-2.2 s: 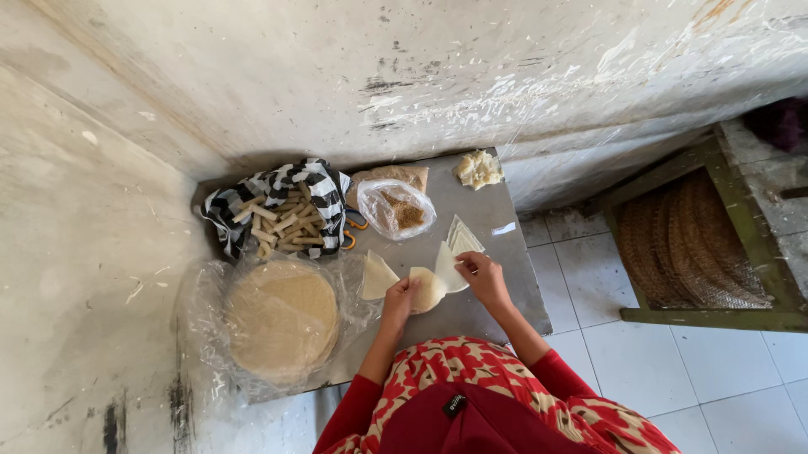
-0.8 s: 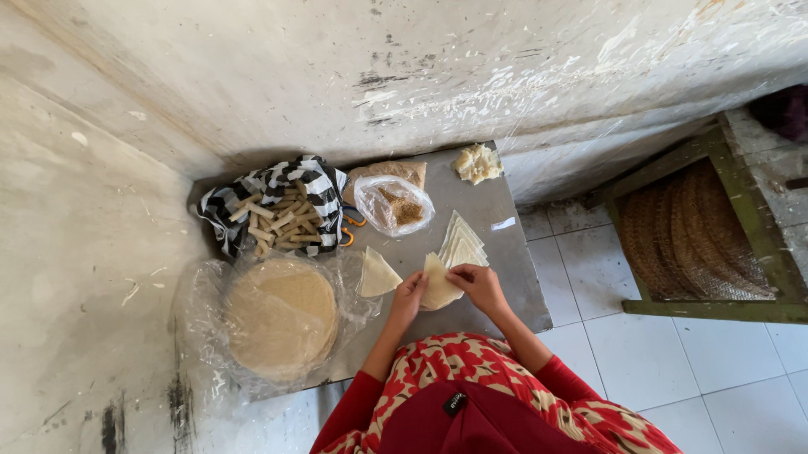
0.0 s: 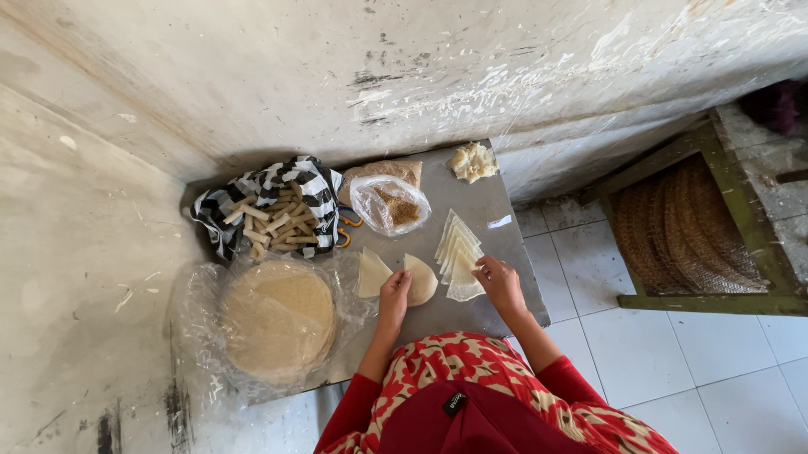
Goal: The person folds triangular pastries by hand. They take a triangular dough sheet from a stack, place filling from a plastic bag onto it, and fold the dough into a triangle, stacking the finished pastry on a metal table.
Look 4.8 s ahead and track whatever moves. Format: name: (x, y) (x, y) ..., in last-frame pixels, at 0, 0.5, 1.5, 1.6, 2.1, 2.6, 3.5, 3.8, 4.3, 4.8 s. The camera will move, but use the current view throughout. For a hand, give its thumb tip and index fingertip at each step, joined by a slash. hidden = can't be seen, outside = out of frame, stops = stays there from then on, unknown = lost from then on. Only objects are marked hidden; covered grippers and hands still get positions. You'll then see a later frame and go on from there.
triangular dough sheet: (419, 281) (440, 286) (460, 295) (459, 296) hidden hidden hidden hidden hidden hidden
triangular dough sheet: hidden hidden (422, 280) (424, 279) (457, 304) (458, 302) hidden hidden hidden hidden
triangular dough sheet: (371, 274) (371, 274) (371, 274) (371, 274) (371, 274) (376, 271) (440, 300) (440, 305) (442, 305) (453, 309)
left hand: (408, 273)/(413, 272) (427, 276)/(433, 272) (405, 271)/(415, 268) (407, 271)/(416, 267) (442, 300)/(435, 291) (369, 273)/(357, 271) (429, 287)/(426, 271) (428, 289)/(423, 269) (409, 280)/(401, 262) (398, 286)/(392, 274)
right hand: (473, 272)/(479, 263) (444, 278)/(451, 274) (465, 285)/(475, 268) (466, 283)/(475, 266) (460, 288)/(465, 285) (464, 289)/(471, 282) (447, 293)/(449, 281) (449, 294)/(450, 280) (455, 309)/(455, 290) (466, 315)/(464, 296)

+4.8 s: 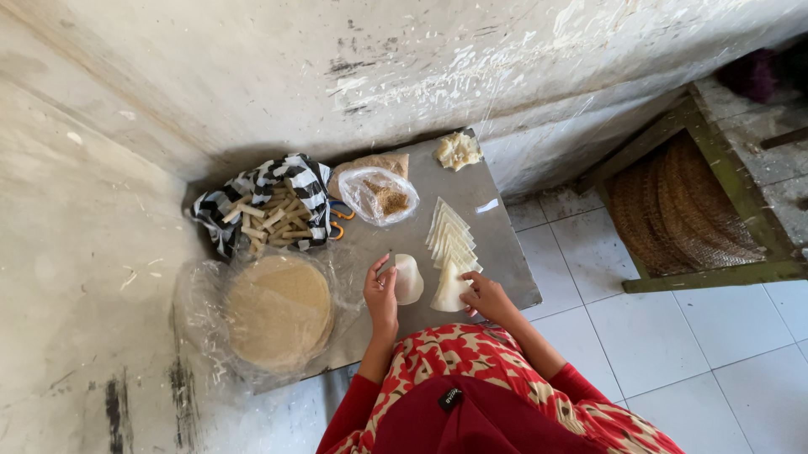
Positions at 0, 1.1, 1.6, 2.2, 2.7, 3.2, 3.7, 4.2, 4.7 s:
triangular dough sheet: (407, 279) (457, 310) (457, 307) (460, 305) (454, 312) stops
left hand: (394, 269)/(388, 258) (446, 309)/(436, 283) (444, 307)/(438, 284) (450, 298)/(452, 287) (445, 304)/(446, 293) (445, 306)/(447, 294) stops
right hand: (462, 296)/(460, 278) (462, 297)/(467, 285) (459, 293)/(467, 277) (466, 273)/(474, 258) (480, 161)/(452, 144) (471, 157)/(442, 138) (504, 156)/(481, 136) (504, 285)/(460, 276) (492, 289)/(452, 280)

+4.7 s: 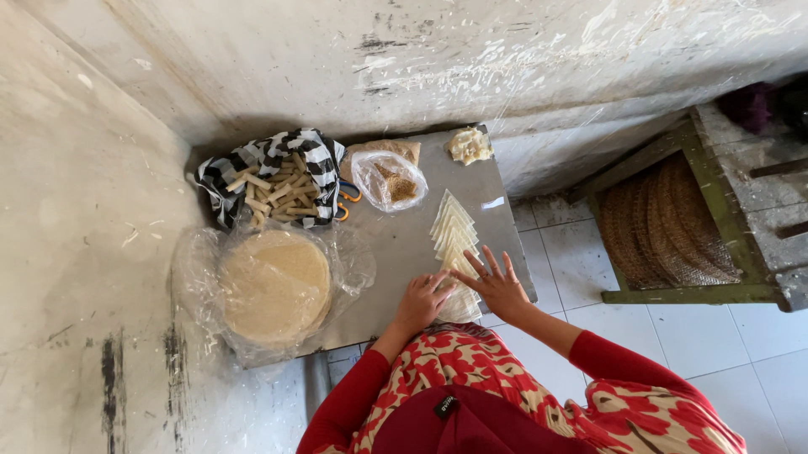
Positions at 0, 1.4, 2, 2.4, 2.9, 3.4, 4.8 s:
left hand: (447, 297)/(454, 285) (453, 314)/(449, 306) (435, 268)/(431, 251) (440, 260)/(430, 238) (441, 260)/(436, 234) (440, 261)/(435, 235) (457, 283)/(435, 233)
right hand: (491, 284)/(454, 272) (496, 256)/(451, 258) (495, 254)/(449, 256) (491, 253)/(449, 257) (490, 253)/(449, 257) (491, 248)/(457, 260) (451, 246)/(455, 241)

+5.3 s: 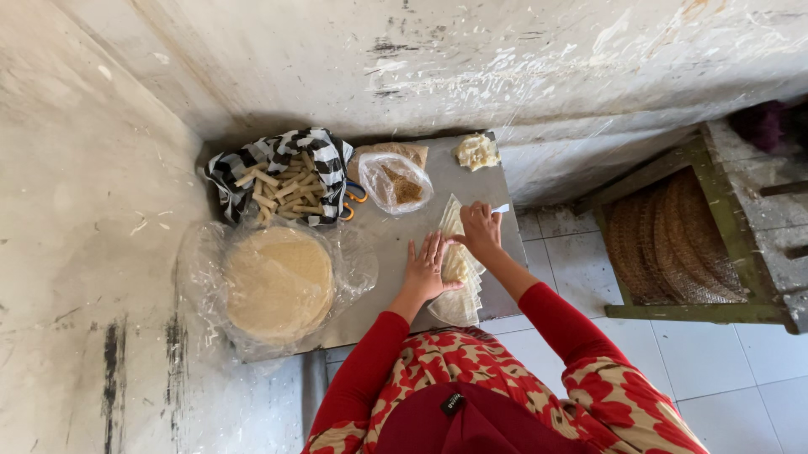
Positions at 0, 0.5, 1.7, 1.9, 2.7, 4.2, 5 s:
right hand: (449, 243)/(466, 212) (446, 224)/(455, 185) (463, 277)/(478, 258) (460, 262)/(476, 242) (452, 218)/(468, 189) (464, 281)/(478, 266) (466, 267)/(471, 258)

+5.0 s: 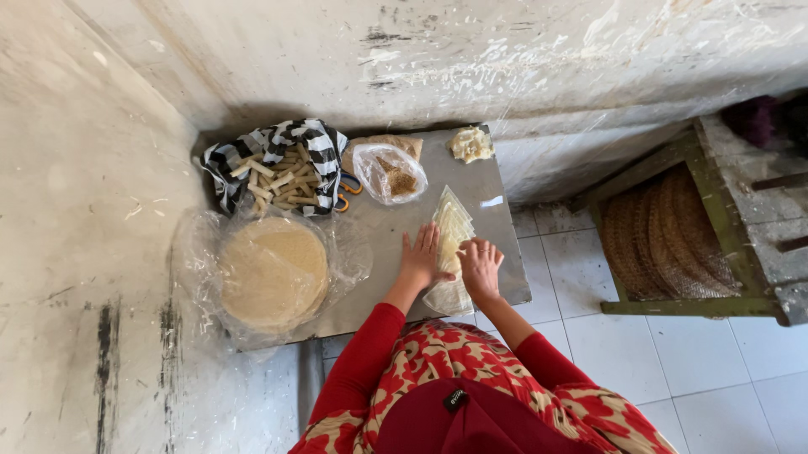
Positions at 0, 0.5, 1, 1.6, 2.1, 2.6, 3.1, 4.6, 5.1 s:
right hand: (457, 255)/(462, 246) (455, 272)/(465, 254) (446, 247)/(454, 232) (438, 207)/(449, 190) (440, 178)/(454, 162) (457, 262)/(470, 250) (454, 262)/(467, 247) (452, 196)/(461, 173) (445, 200)/(456, 181)

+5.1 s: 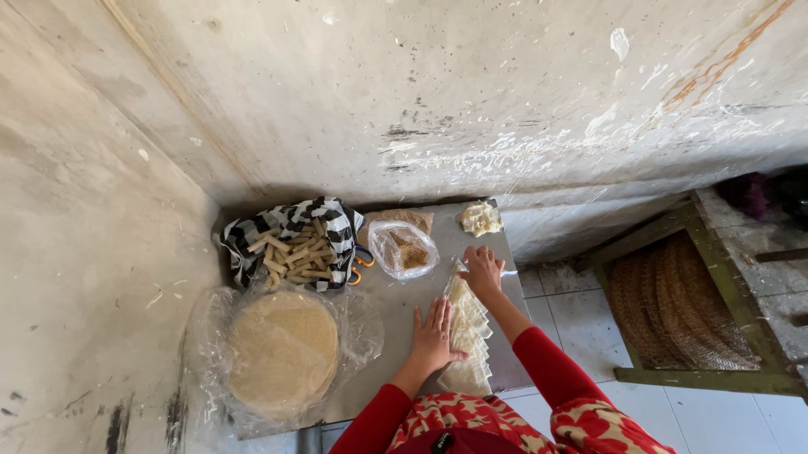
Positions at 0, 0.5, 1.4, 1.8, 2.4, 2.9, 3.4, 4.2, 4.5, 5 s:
right hand: (457, 276)/(466, 259) (456, 266)/(465, 226) (462, 273)/(476, 256) (456, 260)/(471, 249) (471, 279)/(476, 264) (482, 296)/(466, 277) (453, 306)/(466, 275) (471, 311)/(471, 301) (473, 345)/(468, 324) (538, 212)/(501, 226)

